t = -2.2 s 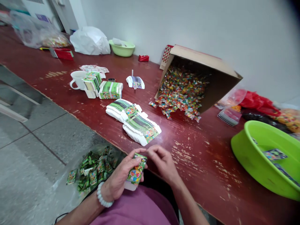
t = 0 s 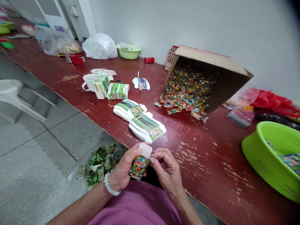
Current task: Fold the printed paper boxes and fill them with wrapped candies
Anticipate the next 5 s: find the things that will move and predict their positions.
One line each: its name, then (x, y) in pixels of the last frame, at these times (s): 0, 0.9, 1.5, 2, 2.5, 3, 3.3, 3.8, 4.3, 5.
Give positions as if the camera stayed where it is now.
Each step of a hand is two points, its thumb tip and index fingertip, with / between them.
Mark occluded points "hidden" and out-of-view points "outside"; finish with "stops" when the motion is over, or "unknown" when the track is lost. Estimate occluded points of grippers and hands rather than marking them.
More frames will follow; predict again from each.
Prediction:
green printed paper box: (140, 164) (140, 168) (141, 166) (132, 162) (124, 160) hidden hidden hidden hidden hidden
green printed paper box: (151, 129) (151, 129) (151, 129) (151, 129) (151, 129) (151, 129) (150, 130) (144, 163) (142, 172) (145, 174)
left hand: (144, 149)/(149, 144) (143, 147)/(151, 148) (145, 148)/(152, 150) (134, 146)/(139, 147) (127, 146)/(130, 143) (105, 148)/(109, 147) (111, 147)/(113, 145) (139, 157)/(154, 161) (141, 178)/(156, 178) (140, 186)/(157, 184)
right hand: (152, 159)/(151, 159) (147, 160)/(146, 161) (145, 156)/(148, 159) (140, 163)/(144, 148) (121, 173)/(125, 146) (155, 132)/(163, 123) (156, 132)/(163, 129) (155, 146)/(155, 148) (149, 163)/(148, 144) (150, 165)/(151, 146)

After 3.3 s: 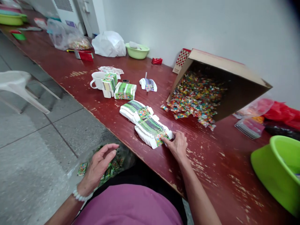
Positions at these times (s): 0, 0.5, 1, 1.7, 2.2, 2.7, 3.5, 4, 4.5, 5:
green printed paper box: (157, 134) (155, 173) (154, 184) (157, 186) (158, 187) (156, 183) (156, 185) (156, 189) (155, 191) (157, 194)
left hand: (118, 150)/(120, 147) (152, 168)/(164, 171) (155, 193)/(168, 191) (156, 203)/(169, 198) (164, 203)/(166, 210) (165, 190)/(164, 199) (162, 185)/(165, 202) (163, 195)/(165, 205) (167, 199)/(166, 205) (170, 211)/(163, 203)
right hand: (163, 136)/(170, 134) (168, 155)/(166, 157) (162, 175)/(159, 153) (162, 177)/(163, 154) (169, 182)/(166, 177) (167, 178)/(162, 166) (164, 178)/(160, 168) (165, 181)/(166, 179) (167, 180)/(167, 184) (167, 190)/(171, 191)

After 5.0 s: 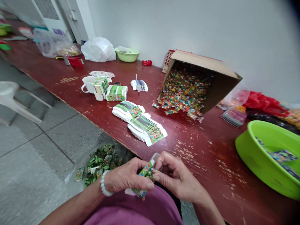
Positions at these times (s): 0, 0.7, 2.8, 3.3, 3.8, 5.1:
green printed paper box: (144, 177) (148, 156) (141, 164) (129, 166) (121, 167) (140, 158)
wrapped red and yellow candy: hidden hidden hidden (193, 115) (185, 124) (172, 143)
left hand: (155, 187)/(151, 184) (147, 157)/(140, 141) (149, 150)/(152, 148) (131, 160)/(131, 159) (126, 166)/(125, 164) (147, 154)/(148, 149)
right hand: (153, 172)/(157, 173) (154, 151)/(155, 145) (149, 157)/(146, 155) (193, 116)/(196, 113) (187, 127)/(188, 128) (180, 140)/(180, 141)

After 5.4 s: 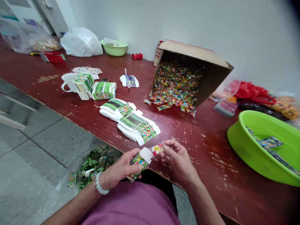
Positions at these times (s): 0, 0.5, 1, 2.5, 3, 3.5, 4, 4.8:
green printed paper box: (138, 166) (137, 168) (135, 167) (132, 169) (133, 171) (135, 171) stops
left hand: (147, 166)/(148, 158) (141, 150)/(150, 157) (140, 153)/(144, 146) (136, 149)/(146, 152) (137, 153)/(145, 150) stops
right hand: (164, 145)/(164, 145) (158, 153)/(155, 153) (143, 161)/(147, 155) (138, 164)/(138, 152) (138, 165)/(145, 158) (141, 163)/(143, 161) (140, 161)/(145, 155) (142, 161)/(143, 161)

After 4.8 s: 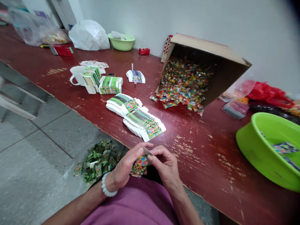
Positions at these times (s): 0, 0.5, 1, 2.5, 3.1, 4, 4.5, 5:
right hand: (149, 156)/(150, 157) (148, 156)/(149, 157) (150, 157)/(149, 160) (146, 160)/(153, 152) (149, 158)/(149, 158) (147, 155)/(147, 158) (148, 155)/(149, 160) (146, 162)/(143, 163)

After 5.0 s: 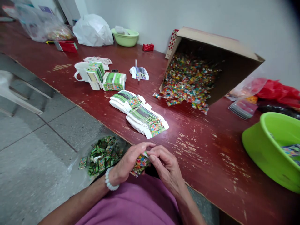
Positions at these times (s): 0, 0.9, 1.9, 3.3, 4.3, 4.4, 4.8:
green printed paper box: (142, 163) (143, 146) (131, 140) (132, 153) hidden hidden hidden
left hand: (146, 147)/(156, 147) (144, 141)/(147, 135) (135, 131)/(136, 131) (140, 143)/(142, 138) (85, 148)/(81, 141) (87, 142)/(86, 135) (139, 139)/(142, 127)
right hand: (149, 158)/(145, 159) (140, 159)/(140, 144) (164, 113)/(164, 112) (133, 165)/(129, 135) (156, 137)/(162, 125) (161, 133)/(169, 122) (155, 131)/(164, 123)

